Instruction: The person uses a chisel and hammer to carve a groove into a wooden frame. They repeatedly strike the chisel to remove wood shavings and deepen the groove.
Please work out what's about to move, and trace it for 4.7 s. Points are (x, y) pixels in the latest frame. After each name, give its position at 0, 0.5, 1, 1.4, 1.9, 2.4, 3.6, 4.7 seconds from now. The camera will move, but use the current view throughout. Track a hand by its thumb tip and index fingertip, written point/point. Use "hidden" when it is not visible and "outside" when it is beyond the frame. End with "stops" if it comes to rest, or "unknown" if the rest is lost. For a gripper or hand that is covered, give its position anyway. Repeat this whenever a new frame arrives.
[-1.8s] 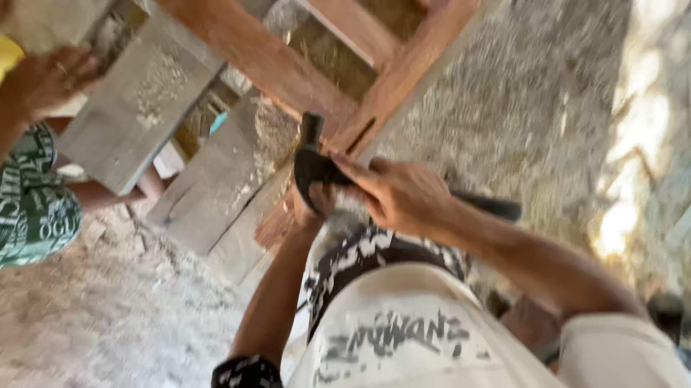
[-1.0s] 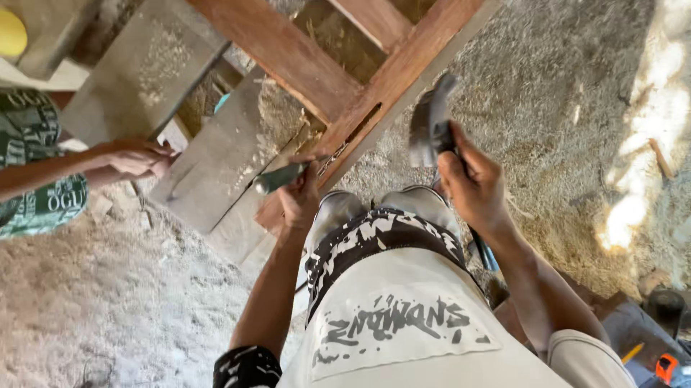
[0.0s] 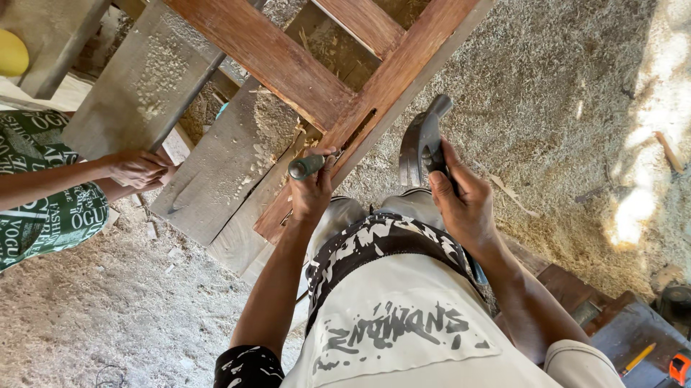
black claw hammer: (433, 157) (426, 154) (346, 186) (352, 165) (432, 145) (453, 157) (439, 158) (366, 180)
green-handled chisel: (313, 164) (320, 166) (326, 156) (331, 148) (337, 140) (306, 156) (317, 149) hidden
left hand: (331, 159)/(328, 154) (334, 161)/(331, 155) (329, 173)/(330, 159) (324, 157)/(326, 151) (335, 145)/(337, 133) (322, 148)/(321, 146) (331, 150)/(331, 148) (338, 173)/(335, 163)
right hand: (432, 176)/(444, 140) (425, 175)/(433, 137) (351, 198)/(338, 156) (357, 176)/(348, 136) (433, 157)/(441, 123) (455, 165)/(464, 135) (438, 177)/(448, 141) (366, 203)/(363, 154)

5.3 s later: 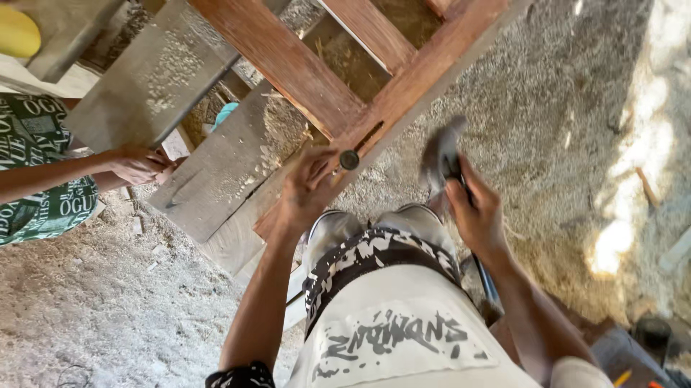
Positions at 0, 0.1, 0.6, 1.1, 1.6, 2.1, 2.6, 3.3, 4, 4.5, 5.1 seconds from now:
black claw hammer: (451, 167) (464, 193) (443, 209) (445, 211) (445, 217) (445, 236) (436, 238) (438, 236) (415, 245) (344, 262) (371, 232)
green-handled chisel: (347, 160) (347, 160) (347, 160) (347, 160) (338, 176) (322, 192) (306, 196) (322, 190) (324, 196) (319, 201) (312, 206)
left hand: (335, 178)/(333, 158) (312, 187)/(311, 163) (349, 245)/(373, 226) (338, 258)/(344, 228) (370, 178)/(362, 181) (339, 182)/(337, 173) (327, 177)/(328, 168) (334, 187)/(329, 181) (330, 191)/(329, 183) (325, 195)/(324, 187) (328, 195)/(327, 188)
right hand: (451, 185)/(456, 158) (461, 204)/(469, 177) (443, 223)/(448, 203) (444, 221)/(453, 202) (445, 232)/(455, 210) (446, 251)/(454, 231) (437, 249)/(446, 226) (439, 248)/(449, 227) (411, 263)/(418, 223) (367, 283)/(325, 255) (376, 255)/(380, 218)

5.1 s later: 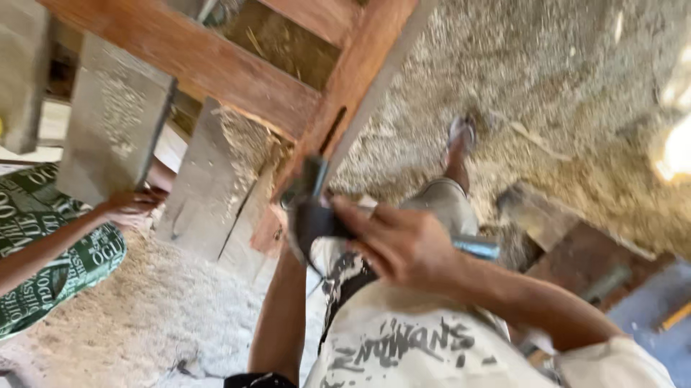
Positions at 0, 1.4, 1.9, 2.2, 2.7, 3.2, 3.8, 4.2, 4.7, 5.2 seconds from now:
black claw hammer: (343, 224) (439, 206) (341, 252) (322, 225) (505, 209) (479, 208) (451, 218) (324, 213) (360, 181) (481, 167)
green-handled chisel: (292, 196) (302, 195) (290, 211) (305, 188) (273, 212) (291, 186) (307, 180) (307, 179) (307, 176) (335, 131)
left hand: (315, 175)/(312, 168) (317, 176)/(314, 169) (313, 183)/(305, 173) (318, 185)/(310, 174) (297, 191)/(295, 185) (310, 177)/(309, 171) (315, 177)/(311, 167) (325, 182)/(315, 177) (318, 181)/(316, 180) (325, 153)/(322, 147)
right hand: (354, 248)/(350, 207) (440, 226)/(447, 190) (343, 276)/(319, 235) (320, 263)/(296, 219) (483, 223)/(481, 211) (469, 223)/(468, 234) (438, 231)/(434, 212) (328, 232)/(318, 197) (359, 217)/(361, 199) (474, 174)/(477, 178)

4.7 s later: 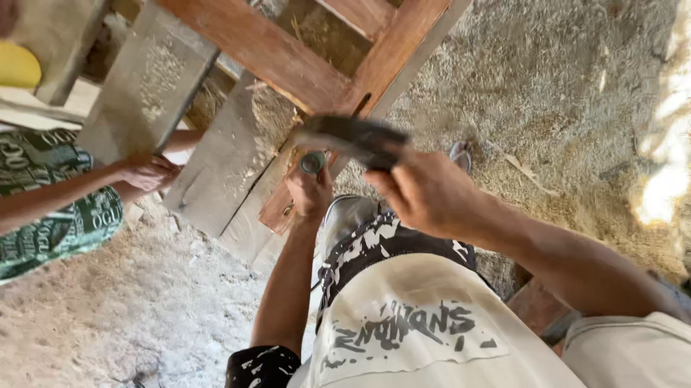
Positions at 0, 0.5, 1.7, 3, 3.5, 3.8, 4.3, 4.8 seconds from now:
black claw hammer: (378, 154) (489, 154) (443, 152) (572, 138) (556, 64) (472, 75) (428, 46) (444, 4)
green-handled chisel: (313, 163) (345, 120) (311, 155) (343, 127) (185, 270) (317, 145) (245, 135) (268, 181)
left hand: (324, 166)/(323, 165) (335, 139)/(334, 132) (321, 155)/(320, 150) (367, 111)/(358, 121) (175, 247)/(186, 260) (321, 132)/(305, 131) (261, 145)/(239, 144) (275, 172)/(273, 188)
right hand: (374, 188)/(377, 173) (483, 159)/(484, 165) (431, 167)/(430, 156) (547, 133)/(545, 119) (546, 74)/(543, 62) (473, 82)/(470, 66) (431, 66)/(430, 48) (433, 15)/(428, 0)

